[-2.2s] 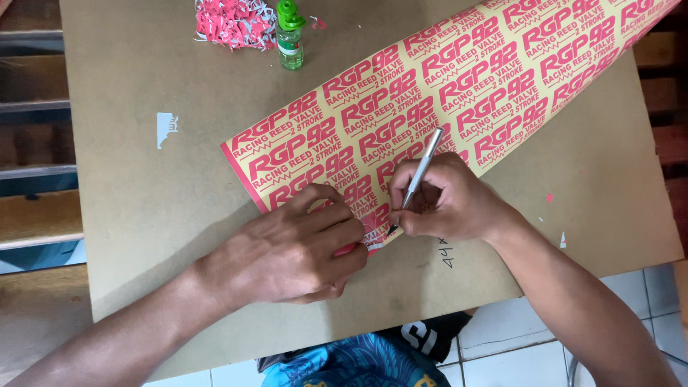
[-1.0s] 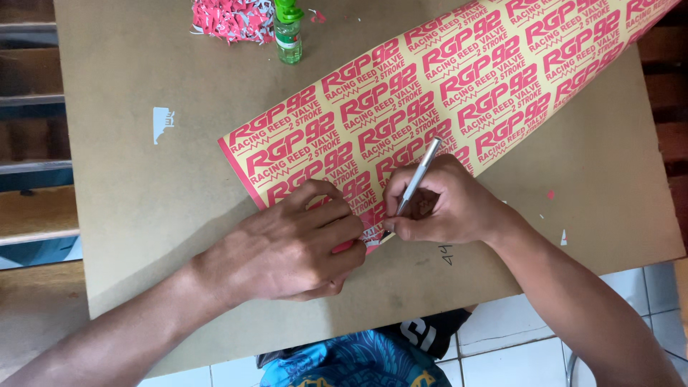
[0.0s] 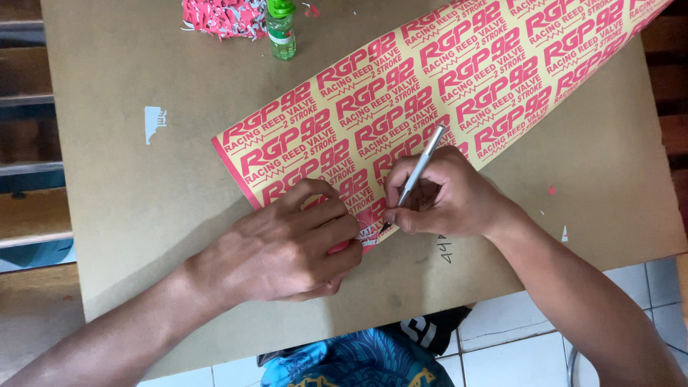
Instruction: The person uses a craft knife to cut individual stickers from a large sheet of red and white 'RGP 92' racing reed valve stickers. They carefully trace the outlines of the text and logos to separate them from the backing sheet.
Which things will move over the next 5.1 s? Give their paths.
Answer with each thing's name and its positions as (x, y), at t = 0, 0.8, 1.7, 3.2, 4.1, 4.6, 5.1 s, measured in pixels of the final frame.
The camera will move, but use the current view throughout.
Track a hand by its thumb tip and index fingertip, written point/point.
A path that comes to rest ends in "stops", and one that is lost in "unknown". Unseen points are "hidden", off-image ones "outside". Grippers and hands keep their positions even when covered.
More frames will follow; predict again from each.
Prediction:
silver craft knife: (416, 174) (419, 172) (415, 173) (417, 171) (420, 160) (414, 160) (402, 153)
right hand: (384, 216)/(395, 209) (388, 217)/(398, 208) (378, 212)/(388, 204) (381, 212)/(392, 205) (380, 192)/(394, 191) (375, 194)/(388, 189) (371, 196)/(381, 185)

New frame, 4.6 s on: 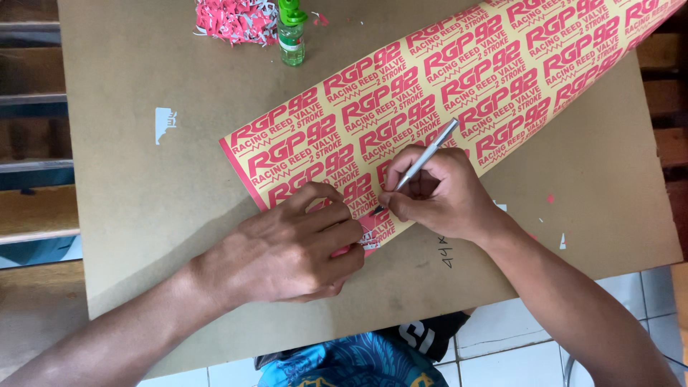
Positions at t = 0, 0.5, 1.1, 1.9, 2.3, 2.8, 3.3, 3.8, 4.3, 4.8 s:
silver craft knife: (417, 166) (406, 159) (403, 160) (405, 179) (401, 186) (428, 166) (421, 169) (418, 172) (417, 172) (414, 169)
right hand: (378, 198)/(391, 193) (374, 200)/(384, 189) (371, 199)/(382, 192) (376, 219)/(387, 212) (373, 225)/(381, 216) (389, 202)/(403, 192) (384, 207)/(398, 199) (379, 209)/(393, 203) stops

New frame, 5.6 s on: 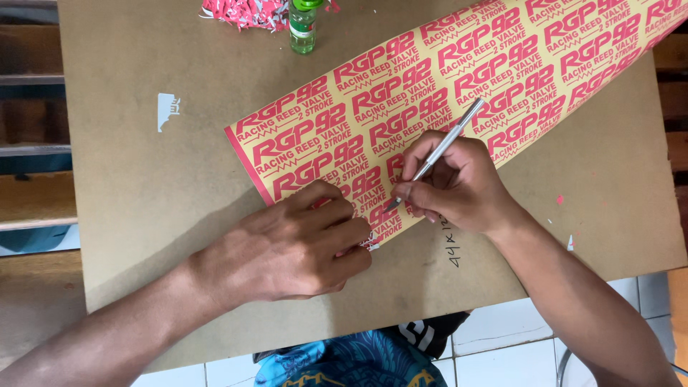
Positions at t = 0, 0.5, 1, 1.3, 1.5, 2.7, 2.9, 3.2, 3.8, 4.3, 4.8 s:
silver craft knife: (435, 155) (427, 180) (424, 180) (425, 179) (425, 182) (424, 202) (430, 199) (432, 193) (453, 130) (436, 116) (411, 135)
red and yellow RGP 92 sticker sheet: (451, 91) (451, 91) (451, 91) (451, 91) (451, 91) (447, 98) (447, 98) (446, 96) (447, 107) (438, 108) (438, 105)
left hand: (360, 240)/(342, 255) (352, 237)/(341, 255) (359, 234)/(340, 257) (356, 230)/(335, 256) (356, 232)/(337, 255) (358, 250)/(338, 245) (359, 249)/(337, 245) (356, 247)/(336, 246) (352, 256)/(335, 244) (349, 260)/(328, 253) (348, 255)/(320, 264)
right hand: (395, 191)/(409, 179) (386, 219)/(399, 211) (385, 222)/(396, 211) (390, 224)/(400, 213) (389, 225)/(399, 213) (390, 235)/(387, 229) (395, 233)/(390, 224) (399, 232)/(395, 216) (416, 155)/(421, 148) (397, 146)/(400, 138) (378, 170)/(383, 165)

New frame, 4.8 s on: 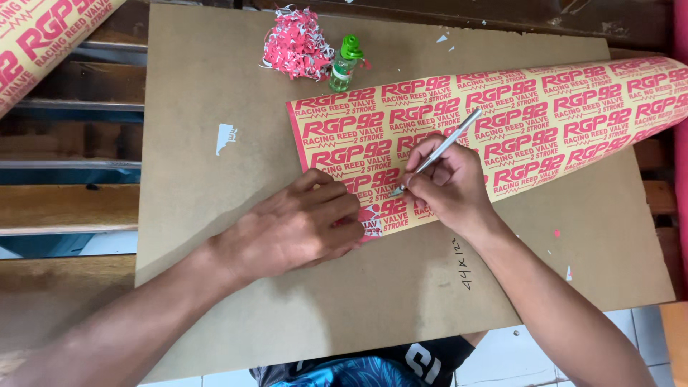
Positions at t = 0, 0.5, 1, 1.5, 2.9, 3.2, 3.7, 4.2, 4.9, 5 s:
silver craft knife: (437, 153) (429, 154) (433, 165) (431, 175) (426, 178) (424, 177) (421, 174) (422, 174) (422, 181) (425, 184)
left hand: (364, 232)/(340, 233) (355, 240)/(340, 235) (354, 244)/(333, 231) (354, 239)/(335, 230) (357, 234)/(335, 230) (352, 236)/(335, 231) stops
right hand: (402, 178)/(409, 172) (393, 183)/(401, 179) (398, 192)/(404, 187) (392, 204)/(406, 196) (389, 209)/(400, 204) (387, 208)/(398, 205) (387, 209)/(396, 203) (385, 203)/(397, 198) (387, 212)/(396, 201) (387, 216)/(396, 203)

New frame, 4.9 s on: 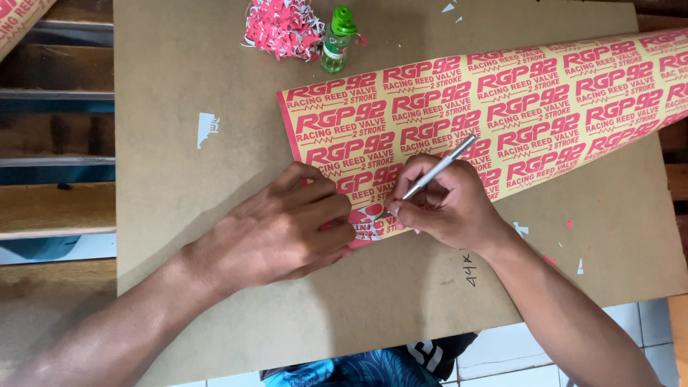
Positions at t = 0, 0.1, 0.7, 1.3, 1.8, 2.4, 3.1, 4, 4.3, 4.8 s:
right hand: (389, 210)/(399, 198) (390, 214)/(399, 201) (398, 191)/(409, 182) (388, 193)/(402, 187) (391, 197)/(406, 189) (395, 205)/(411, 195) (390, 211)/(406, 202) stops

